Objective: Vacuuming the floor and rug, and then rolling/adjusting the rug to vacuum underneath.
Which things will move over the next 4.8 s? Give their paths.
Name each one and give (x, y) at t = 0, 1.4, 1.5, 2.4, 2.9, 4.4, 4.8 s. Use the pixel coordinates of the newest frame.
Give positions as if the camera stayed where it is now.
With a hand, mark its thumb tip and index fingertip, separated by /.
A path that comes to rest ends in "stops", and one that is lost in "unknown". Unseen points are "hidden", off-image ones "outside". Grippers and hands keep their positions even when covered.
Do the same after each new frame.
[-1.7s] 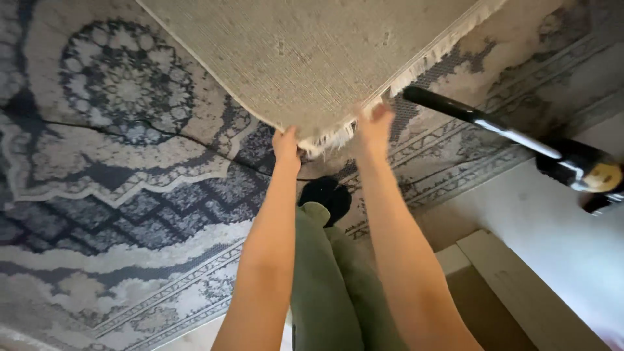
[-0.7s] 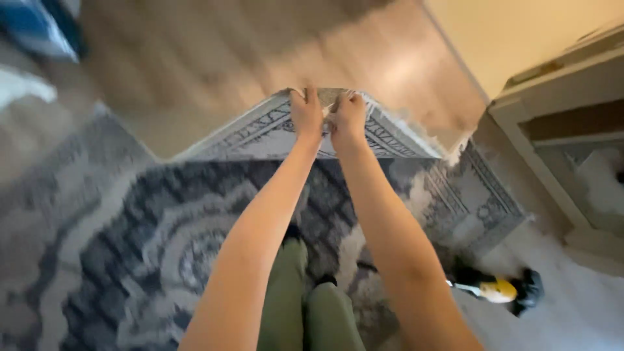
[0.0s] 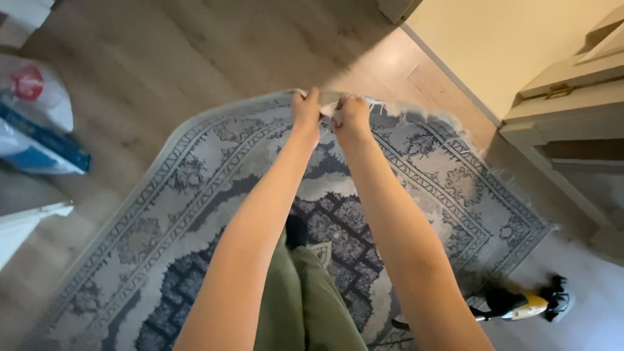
gray and navy patterned rug: (327, 244) (273, 319) stops
black and yellow corded stick vacuum: (507, 304) (507, 304) (507, 304) (507, 304) (455, 299) (515, 314) (443, 283)
left hand: (316, 87)/(315, 91) (337, 94)/(340, 96) (347, 108)/(349, 109) (422, 320)/(416, 314) (414, 315)/(410, 311) outside outside
right hand: (341, 98)/(338, 99) (356, 92)/(351, 90) (365, 107)/(360, 104) (437, 347)/(436, 341) (414, 323)/(413, 326) outside outside

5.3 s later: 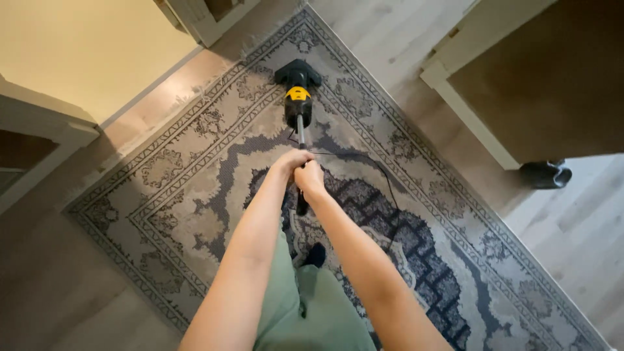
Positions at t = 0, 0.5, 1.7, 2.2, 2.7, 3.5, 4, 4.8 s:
black and yellow corded stick vacuum: (298, 111) (294, 58) (251, 127) (268, 77) (256, 61) (142, 94) (138, 87) (188, 50)
left hand: (316, 156)/(313, 159) (290, 76)/(290, 83) (212, 177)/(210, 183) (215, 106)/(216, 112) (191, 85)/(189, 91) (66, 118)/(69, 125) (37, 111)/(35, 119) (126, 62)/(128, 74)
right hand: (299, 167)/(301, 166) (266, 73)/(265, 76) (199, 175)/(197, 177) (220, 110)/(222, 111) (175, 90)/(185, 87) (56, 128)/(52, 134) (6, 112)/(9, 112) (99, 72)/(100, 73)

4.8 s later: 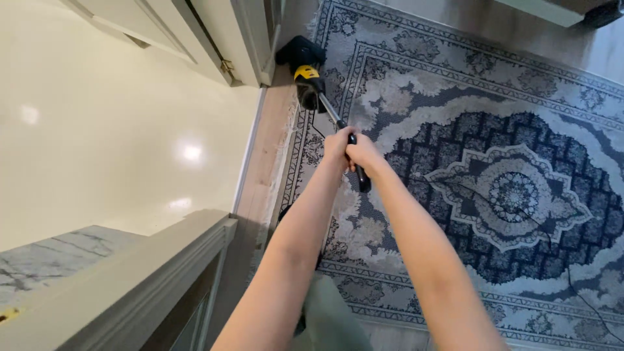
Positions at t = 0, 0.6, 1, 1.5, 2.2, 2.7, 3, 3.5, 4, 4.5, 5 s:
black and yellow corded stick vacuum: (311, 92) (306, 44) outside outside outside (367, 4) outside outside outside (385, 9) outside
left hand: (351, 127)/(353, 137) (315, 97)/(312, 106) (321, 52)/(314, 60) outside/(336, 5) (345, 60)/(341, 68) (357, 63)/(348, 71) (377, 30)/(367, 38) (406, 13)/(398, 22) (380, 58)/(371, 65) (362, 66)/(351, 72) (398, 37)/(386, 41)
right hand: (346, 149)/(343, 149) (303, 111)/(301, 112) (307, 59)/(308, 61) outside/(327, 4) (329, 56)/(334, 61) (343, 61)/(344, 67) (361, 24)/(355, 33) outside/(395, 3) (367, 47)/(365, 51) (346, 48)/(342, 51) (390, 18)/(383, 19)

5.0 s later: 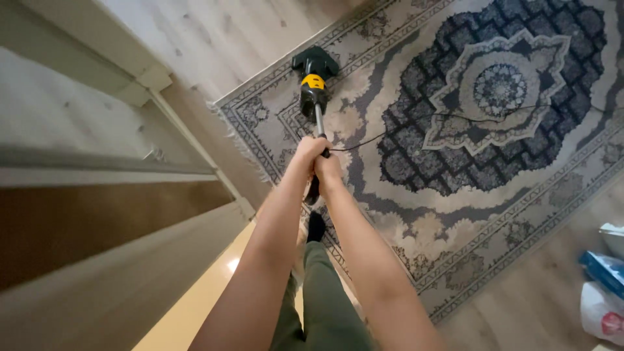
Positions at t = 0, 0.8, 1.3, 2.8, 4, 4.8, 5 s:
black and yellow corded stick vacuum: (314, 99) (337, 132) (341, 182) (384, 65) (384, 106) outside outside
left hand: (329, 143)/(321, 148) (362, 176)/(358, 181) (353, 230)/(346, 235) (392, 133)/(385, 133) (373, 165)/(370, 162) (419, 27)/(410, 31) outside
right hand: (316, 152)/(313, 160) (353, 187)/(352, 196) (340, 246)/(336, 255) (385, 137)/(381, 144) (363, 163)/(360, 167) (413, 16)/(410, 19) outside

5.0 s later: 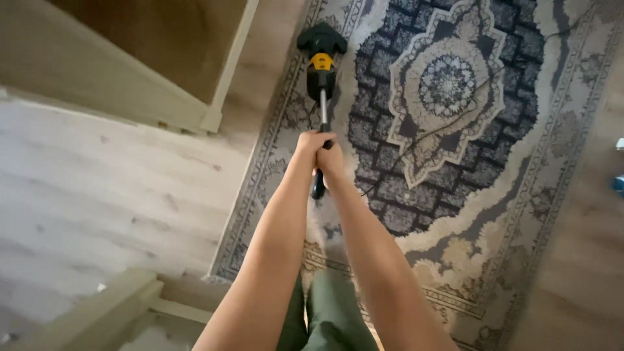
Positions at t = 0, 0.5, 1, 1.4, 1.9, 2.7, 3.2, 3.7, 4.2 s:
black and yellow corded stick vacuum: (322, 81) outside outside (253, 19) (202, 102) (200, 190) (213, 164) (213, 99) (238, 17)
left hand: (334, 134)/(327, 138) (332, 37)/(329, 43) (306, 21)/(303, 26) (263, 91)/(262, 96) (226, 154)/(227, 161) (236, 218)/(237, 220) (242, 218)/(239, 220) (219, 163)/(221, 165) (221, 84)/(223, 86)
right hand: (318, 145)/(317, 152) (317, 41)/(318, 40) (288, 20)/(288, 18) (244, 98)/(247, 88) (203, 165)/(204, 161) (213, 242)/(209, 248) (204, 240)/(204, 247) (199, 178)/(201, 177) (214, 101)/(220, 99)

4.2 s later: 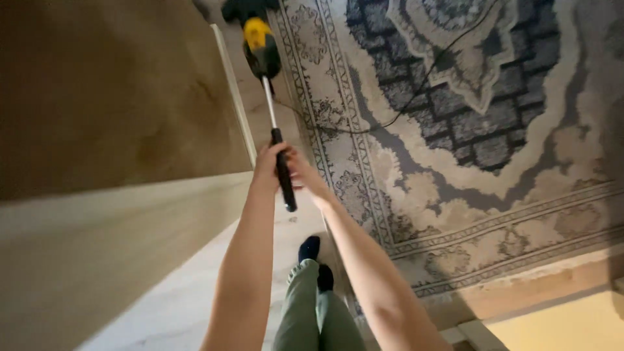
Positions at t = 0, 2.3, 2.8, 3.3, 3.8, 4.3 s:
gray and navy patterned rug: (458, 54) (432, 100) (444, 73) (479, 25) stops
black and yellow corded stick vacuum: (263, 60) hidden hidden (291, 33) (316, 7) (336, 83)
right hand: (292, 163)/(291, 156) (386, 144)/(387, 150) (410, 140)/(409, 147) (399, 123)/(404, 124) (337, 97)/(335, 105) (398, 167)/(414, 150)

